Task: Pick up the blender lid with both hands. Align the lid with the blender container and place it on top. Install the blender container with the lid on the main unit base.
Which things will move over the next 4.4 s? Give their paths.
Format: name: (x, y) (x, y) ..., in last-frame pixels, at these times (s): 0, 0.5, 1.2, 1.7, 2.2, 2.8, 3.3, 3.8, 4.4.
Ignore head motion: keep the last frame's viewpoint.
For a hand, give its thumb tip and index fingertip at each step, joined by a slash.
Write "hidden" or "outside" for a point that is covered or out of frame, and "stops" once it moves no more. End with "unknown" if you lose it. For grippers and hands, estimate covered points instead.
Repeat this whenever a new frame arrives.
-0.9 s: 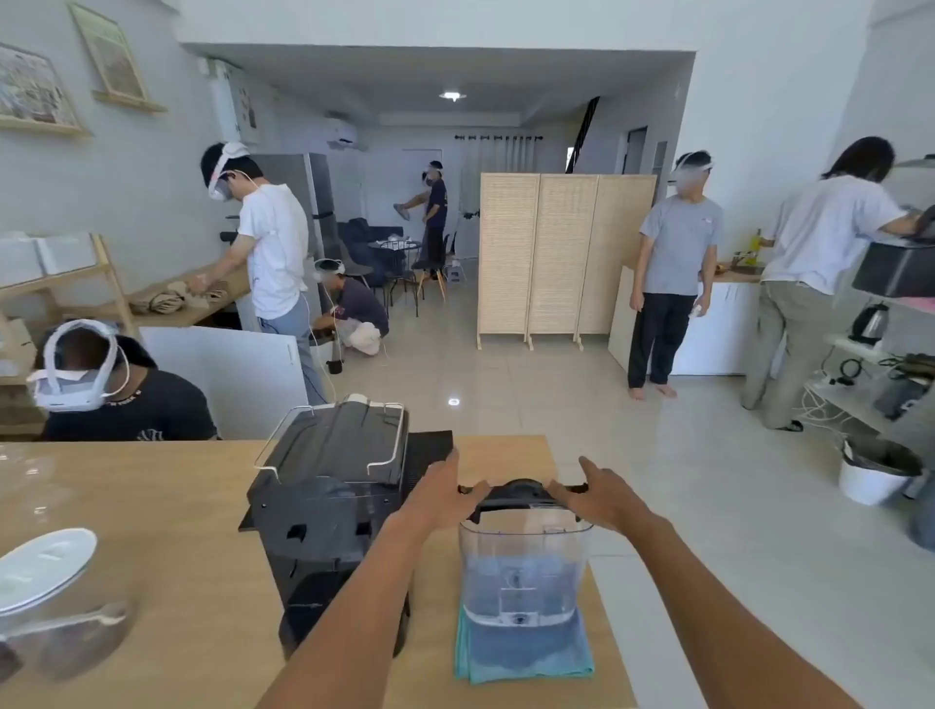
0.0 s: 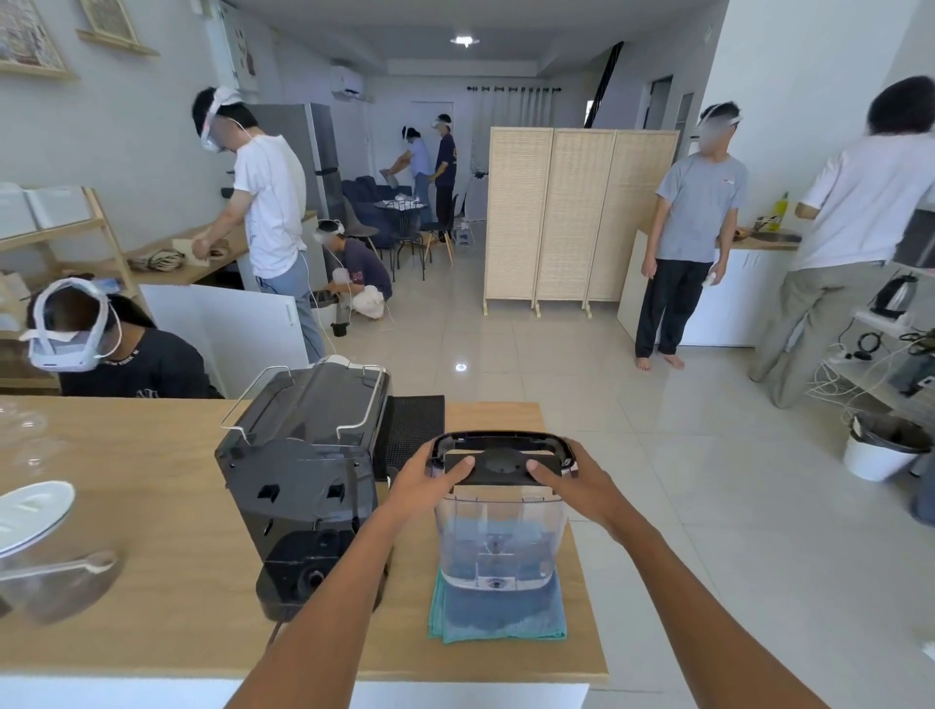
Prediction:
black container lid: (501, 456) (501, 454) (502, 457) (502, 473) (501, 475) (488, 474) (401, 480) (322, 471) (312, 459)
clear plastic container: (500, 538) (499, 539) (501, 538) (499, 543) (499, 543) (489, 545) (391, 564) (287, 556) (271, 539)
left hand: (471, 457)/(453, 440) (470, 468)/(459, 449) (462, 431)/(454, 422) (479, 482)/(445, 434) (484, 517)/(441, 438) (466, 513)/(424, 439) (357, 529)/(304, 445) (260, 517)/(214, 434) (249, 498)/(197, 428)
right hand: (527, 461)/(546, 441) (544, 429)/(552, 416) (542, 433)/(553, 415) (531, 485)/(558, 441) (523, 516)/(551, 445) (516, 515)/(547, 439) (421, 533)/(458, 439) (313, 517)/(376, 431) (291, 501)/(359, 423)

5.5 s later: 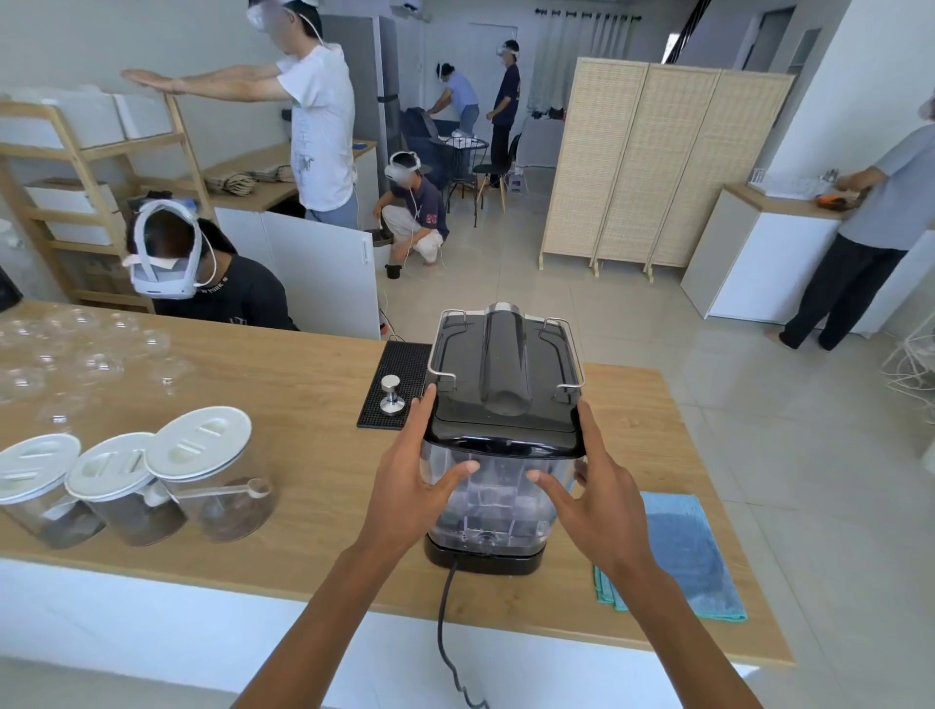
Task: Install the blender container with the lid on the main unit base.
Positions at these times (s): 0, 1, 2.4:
left hand: (481, 458)/(431, 387) (473, 466)/(420, 390) (428, 587)/(402, 522)
right hand: (528, 471)/(590, 395) (532, 483)/(596, 410) (531, 592)/(570, 545)

